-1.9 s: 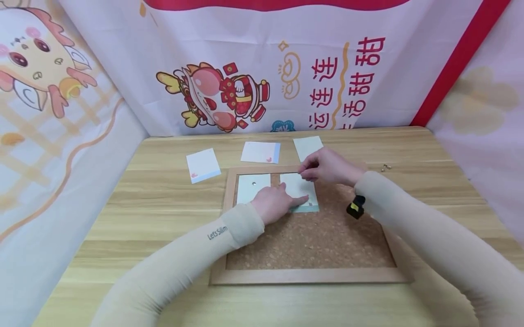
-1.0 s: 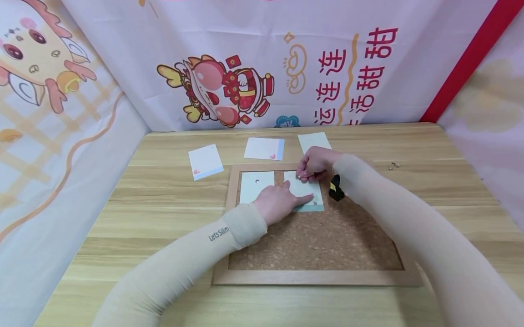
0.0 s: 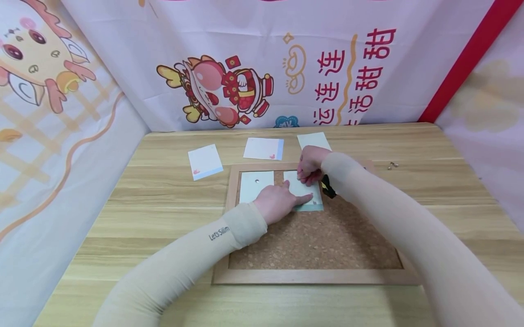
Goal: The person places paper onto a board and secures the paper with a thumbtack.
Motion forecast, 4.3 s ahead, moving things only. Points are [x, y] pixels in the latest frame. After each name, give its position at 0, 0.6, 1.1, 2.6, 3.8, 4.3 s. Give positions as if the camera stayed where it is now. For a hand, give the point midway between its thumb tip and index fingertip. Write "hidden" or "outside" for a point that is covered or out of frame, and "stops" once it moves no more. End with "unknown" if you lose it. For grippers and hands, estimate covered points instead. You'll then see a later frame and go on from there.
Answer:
left hand: [298, 199] [298, 199] [298, 200] [299, 200] [298, 202] [234, 154]
right hand: [295, 177] [295, 177] [296, 173] [365, 166] [371, 183] [371, 183]

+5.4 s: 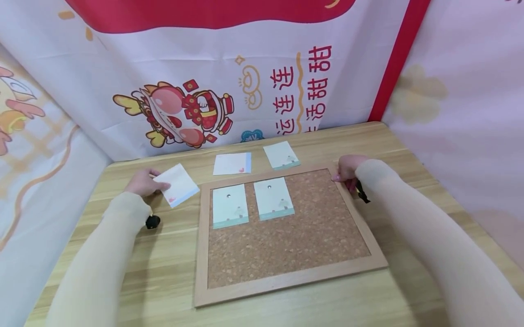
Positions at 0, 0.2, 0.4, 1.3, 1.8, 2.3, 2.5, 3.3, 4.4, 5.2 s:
white note paper with blue border: [177, 185] [175, 180] [174, 168] [236, 195] [280, 232] [305, 214] [309, 201] [314, 189] stops
left hand: [163, 181] [161, 174] [160, 162] [221, 182] [259, 219] [285, 204] [290, 190] [296, 178] stops

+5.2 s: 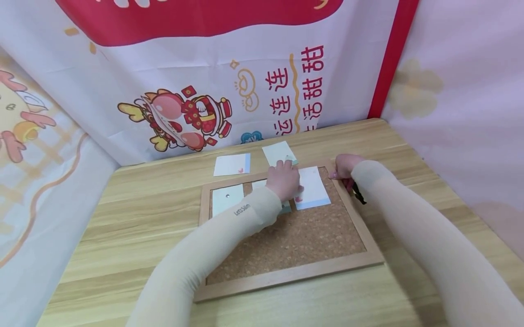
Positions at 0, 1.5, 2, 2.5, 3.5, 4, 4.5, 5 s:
small metal thumbtack: hidden hidden [353, 160] [351, 159] [338, 157] [306, 164] [286, 187] [286, 206]
left hand: [294, 181] [302, 195] [301, 195] [301, 195] [305, 197] [305, 195] [301, 199] [308, 195]
right hand: [331, 178] [331, 178] [354, 155] [348, 160] [334, 158] [305, 166] [290, 195] [290, 214]

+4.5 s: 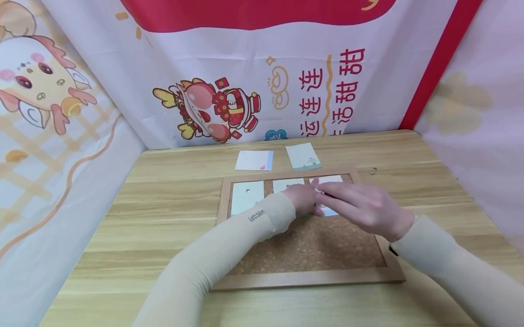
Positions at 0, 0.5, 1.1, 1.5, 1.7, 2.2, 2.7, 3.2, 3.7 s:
small metal thumbtack: [316, 190] [317, 209] [331, 172] [329, 177] [329, 180] [327, 181] [326, 183] [328, 185] hidden
right hand: [319, 198] [320, 217] [327, 172] [327, 178] [328, 180] [325, 181] stops

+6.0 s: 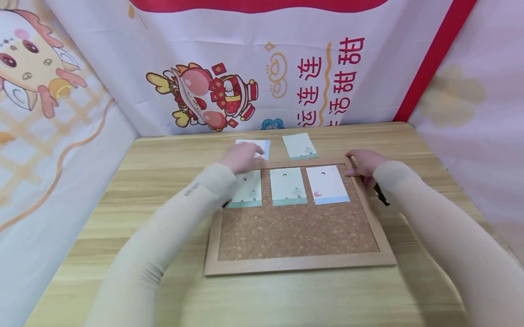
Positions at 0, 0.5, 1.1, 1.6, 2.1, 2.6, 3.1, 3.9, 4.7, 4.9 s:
white note paper with blue border: [255, 147] [255, 147] [253, 148] [242, 136] [231, 136] [238, 161] [256, 201] [245, 225] [244, 233] [244, 232]
left hand: [262, 159] [231, 154] [242, 148] [226, 135] [218, 127] [224, 156] [241, 184] [235, 213] [233, 221] [234, 221]

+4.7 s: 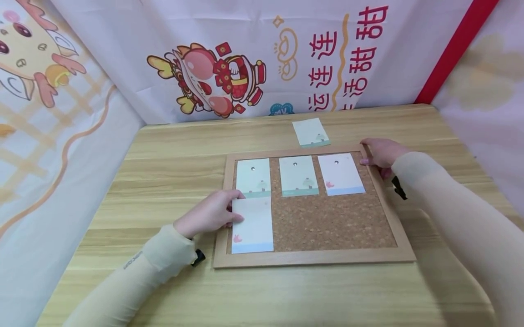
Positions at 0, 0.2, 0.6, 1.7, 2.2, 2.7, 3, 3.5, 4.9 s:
small metal thumbtack: hidden hidden hidden hidden [387, 146] [385, 147] [382, 147] [381, 139] [275, 184]
left hand: [242, 212] [243, 212] [244, 208] [234, 237] [237, 232] [234, 235] [234, 230] [233, 231] [233, 238]
right hand: [357, 154] [357, 153] [356, 153] [356, 153] [393, 140] [382, 151] [380, 149] [378, 142] [278, 187]

